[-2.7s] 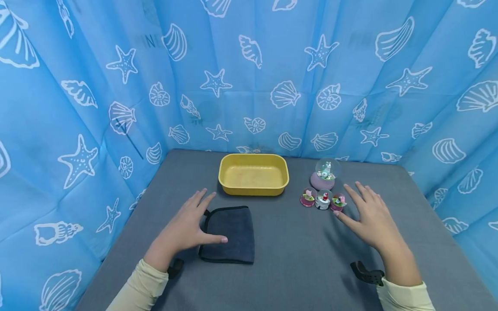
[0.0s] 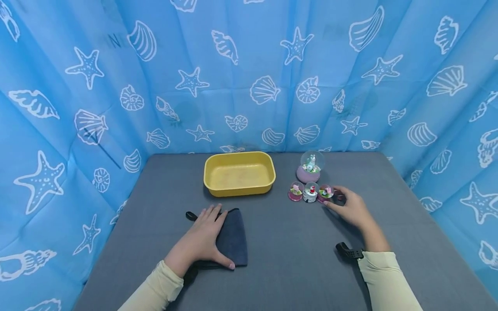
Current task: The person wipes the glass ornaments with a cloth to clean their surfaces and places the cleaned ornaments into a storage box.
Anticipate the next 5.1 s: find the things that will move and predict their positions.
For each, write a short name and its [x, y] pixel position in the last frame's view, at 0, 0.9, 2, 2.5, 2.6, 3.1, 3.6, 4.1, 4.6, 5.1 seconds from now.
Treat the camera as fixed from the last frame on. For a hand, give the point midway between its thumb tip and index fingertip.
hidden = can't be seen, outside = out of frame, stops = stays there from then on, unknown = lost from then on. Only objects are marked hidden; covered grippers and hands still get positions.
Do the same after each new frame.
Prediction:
dark gray cloth: [230, 237] [221, 239] [224, 246] [224, 249] [224, 248] [221, 236] [224, 224] [233, 213] [240, 206] [229, 199]
small pink-based snow globe: [326, 194] [326, 194] [324, 193] [325, 194] [325, 195] [328, 190] [318, 187] [298, 189] [277, 188] [258, 185]
left hand: [236, 235] [234, 237] [236, 244] [237, 248] [237, 246] [238, 233] [245, 217] [255, 204] [265, 197] [257, 189]
right hand: [334, 195] [331, 193] [329, 196] [328, 196] [327, 196] [332, 191] [324, 188] [306, 191] [288, 191] [268, 187]

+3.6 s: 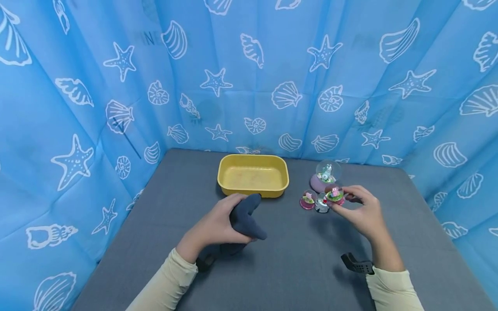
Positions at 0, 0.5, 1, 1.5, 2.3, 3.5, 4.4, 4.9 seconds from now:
dark gray cloth: [244, 222] [254, 214] [263, 209] [258, 203] [251, 200] [246, 202] [243, 200] [242, 200]
small pink-based snow globe: [335, 196] [315, 197] [294, 193] [276, 189] [268, 186] [268, 191] [266, 190] [264, 189]
left hand: [259, 219] [270, 207] [281, 201] [274, 192] [269, 189] [264, 191] [261, 188] [259, 188]
right hand: [340, 198] [322, 200] [304, 197] [285, 191] [281, 190] [276, 193] [276, 191] [273, 190]

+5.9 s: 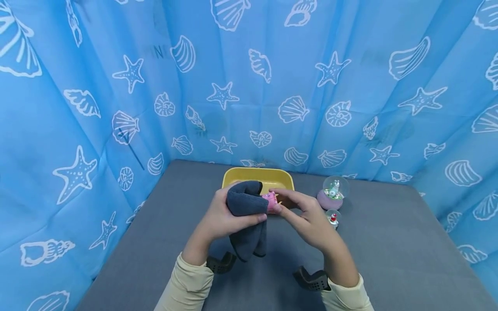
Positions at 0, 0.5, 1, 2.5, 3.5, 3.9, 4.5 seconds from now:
small pink-based snow globe: [270, 202] [271, 206] [270, 205] [269, 204] [294, 197] [286, 201] [278, 203]
right hand: [278, 199] [278, 210] [278, 205] [279, 203] [296, 193] [287, 193] [284, 204]

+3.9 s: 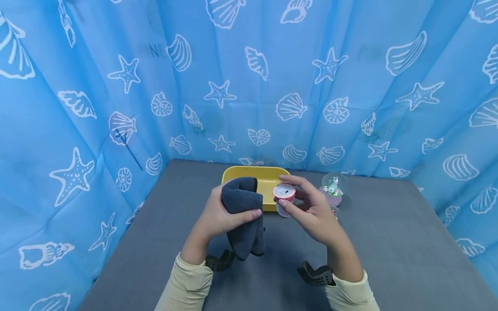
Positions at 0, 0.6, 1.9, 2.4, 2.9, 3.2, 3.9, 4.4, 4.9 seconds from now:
small pink-based snow globe: [285, 199] [277, 201] [276, 203] [270, 206] stops
right hand: [285, 192] [282, 202] [282, 202] [275, 208] [277, 209] [275, 209] [274, 209] [275, 206] [275, 204]

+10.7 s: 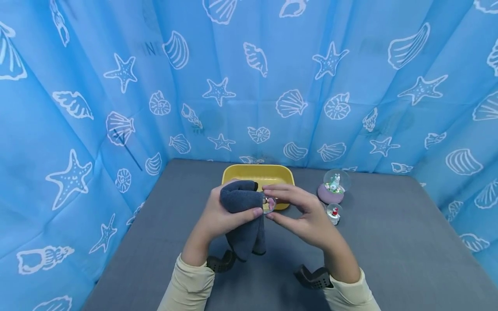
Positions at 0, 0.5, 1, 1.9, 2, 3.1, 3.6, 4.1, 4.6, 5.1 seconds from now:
dark gray cloth: [243, 216] [242, 216] [242, 216] [243, 217] [244, 216] [219, 207] [213, 207] [207, 204] [204, 202] [204, 202]
small pink-based snow globe: [268, 203] [266, 203] [267, 203] [269, 201] [269, 201] [265, 195] [242, 186] [235, 189] stops
left hand: [262, 199] [261, 199] [262, 200] [262, 201] [262, 202] [233, 189] [228, 189] [222, 187] [218, 185] [218, 186]
right hand: [273, 205] [271, 199] [273, 199] [278, 197] [279, 196] [273, 191] [248, 184] [237, 187] [235, 188] [234, 190]

